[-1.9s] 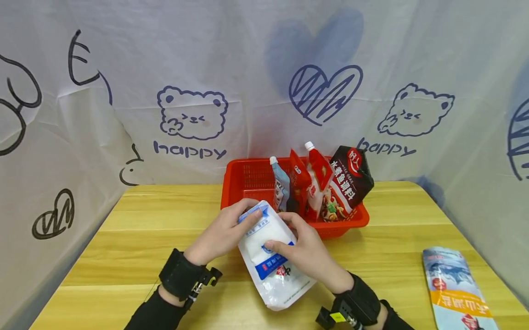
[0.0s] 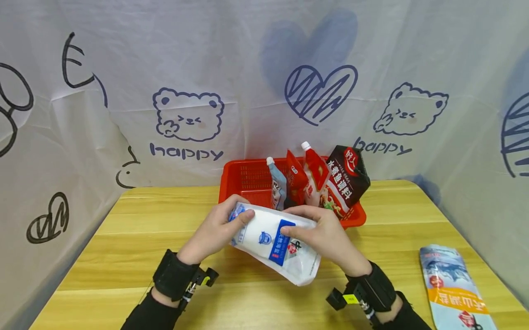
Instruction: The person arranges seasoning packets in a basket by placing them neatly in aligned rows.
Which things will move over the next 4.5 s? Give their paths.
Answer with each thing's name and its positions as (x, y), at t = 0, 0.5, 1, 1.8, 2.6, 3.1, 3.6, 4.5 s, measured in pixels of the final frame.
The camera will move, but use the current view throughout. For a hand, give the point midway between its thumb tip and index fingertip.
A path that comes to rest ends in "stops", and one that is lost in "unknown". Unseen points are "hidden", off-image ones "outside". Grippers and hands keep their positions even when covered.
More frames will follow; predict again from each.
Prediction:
white salt pouch with blue label: (274, 243) (274, 229) (273, 225) (279, 231) (275, 221) (273, 211) (271, 209) (259, 186)
left hand: (254, 208) (247, 202) (247, 201) (264, 222) (260, 217) (257, 211) (256, 207) (232, 205)
right hand: (279, 218) (289, 204) (285, 213) (288, 220) (286, 215) (283, 210) (281, 204) (266, 190)

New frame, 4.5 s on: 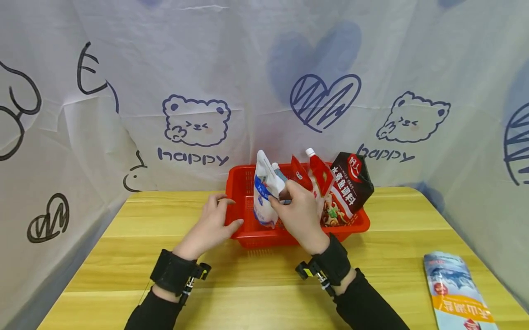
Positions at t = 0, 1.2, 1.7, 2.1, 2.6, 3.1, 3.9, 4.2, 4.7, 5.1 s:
white salt pouch with blue label: (264, 191) (267, 198) (268, 199) stops
right hand: (271, 194) (270, 200) (271, 199) (289, 198) (342, 199) (391, 221) (436, 259) (444, 264) (443, 265) (438, 259)

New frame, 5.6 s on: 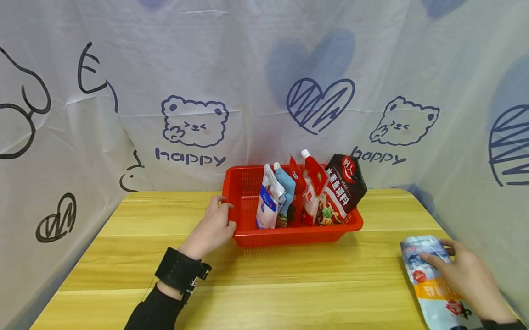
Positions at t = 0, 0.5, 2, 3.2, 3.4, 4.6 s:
light blue salt pouch with orange band: (435, 283) (424, 275) (341, 243) (285, 231) (283, 232) (280, 242)
left hand: (232, 212) (232, 212) (232, 212) (232, 212) (231, 212) (261, 216)
right hand: (424, 243) (414, 231) (341, 208) (286, 205) (283, 206) (270, 218)

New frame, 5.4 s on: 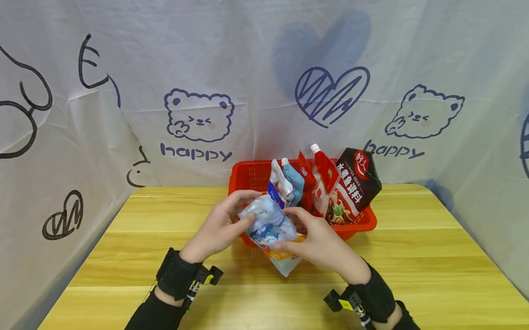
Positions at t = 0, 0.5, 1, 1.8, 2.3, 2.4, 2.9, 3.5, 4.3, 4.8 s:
light blue salt pouch with orange band: (274, 237) (275, 235) (278, 245) (279, 239) (276, 221) (276, 221) (284, 220) (288, 224) (287, 210) (288, 208)
left hand: (257, 204) (256, 203) (269, 221) (262, 219) (253, 205) (253, 205) (262, 213) (269, 231) (265, 217) (267, 217)
right hand: (276, 224) (280, 232) (280, 241) (289, 230) (294, 218) (295, 218) (303, 212) (305, 207) (301, 204) (299, 202)

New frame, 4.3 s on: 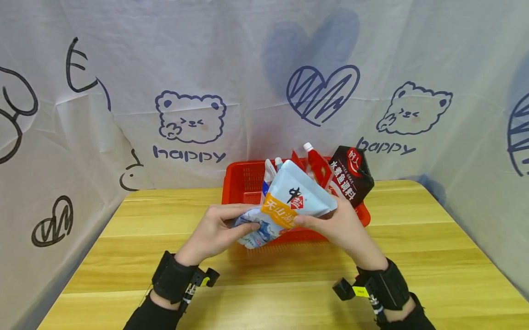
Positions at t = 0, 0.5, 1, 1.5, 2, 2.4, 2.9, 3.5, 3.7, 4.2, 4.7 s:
light blue salt pouch with orange band: (281, 209) (282, 207) (278, 213) (276, 222) (269, 213) (267, 218) (263, 231) (261, 237) (261, 234) (254, 210) (245, 188)
left hand: (260, 217) (261, 217) (267, 221) (268, 227) (263, 217) (260, 209) (246, 204) (249, 213) (251, 211) (247, 179) (239, 160)
right hand: (295, 203) (292, 201) (288, 209) (286, 208) (279, 213) (278, 218) (274, 229) (269, 235) (268, 232) (276, 223) (281, 224)

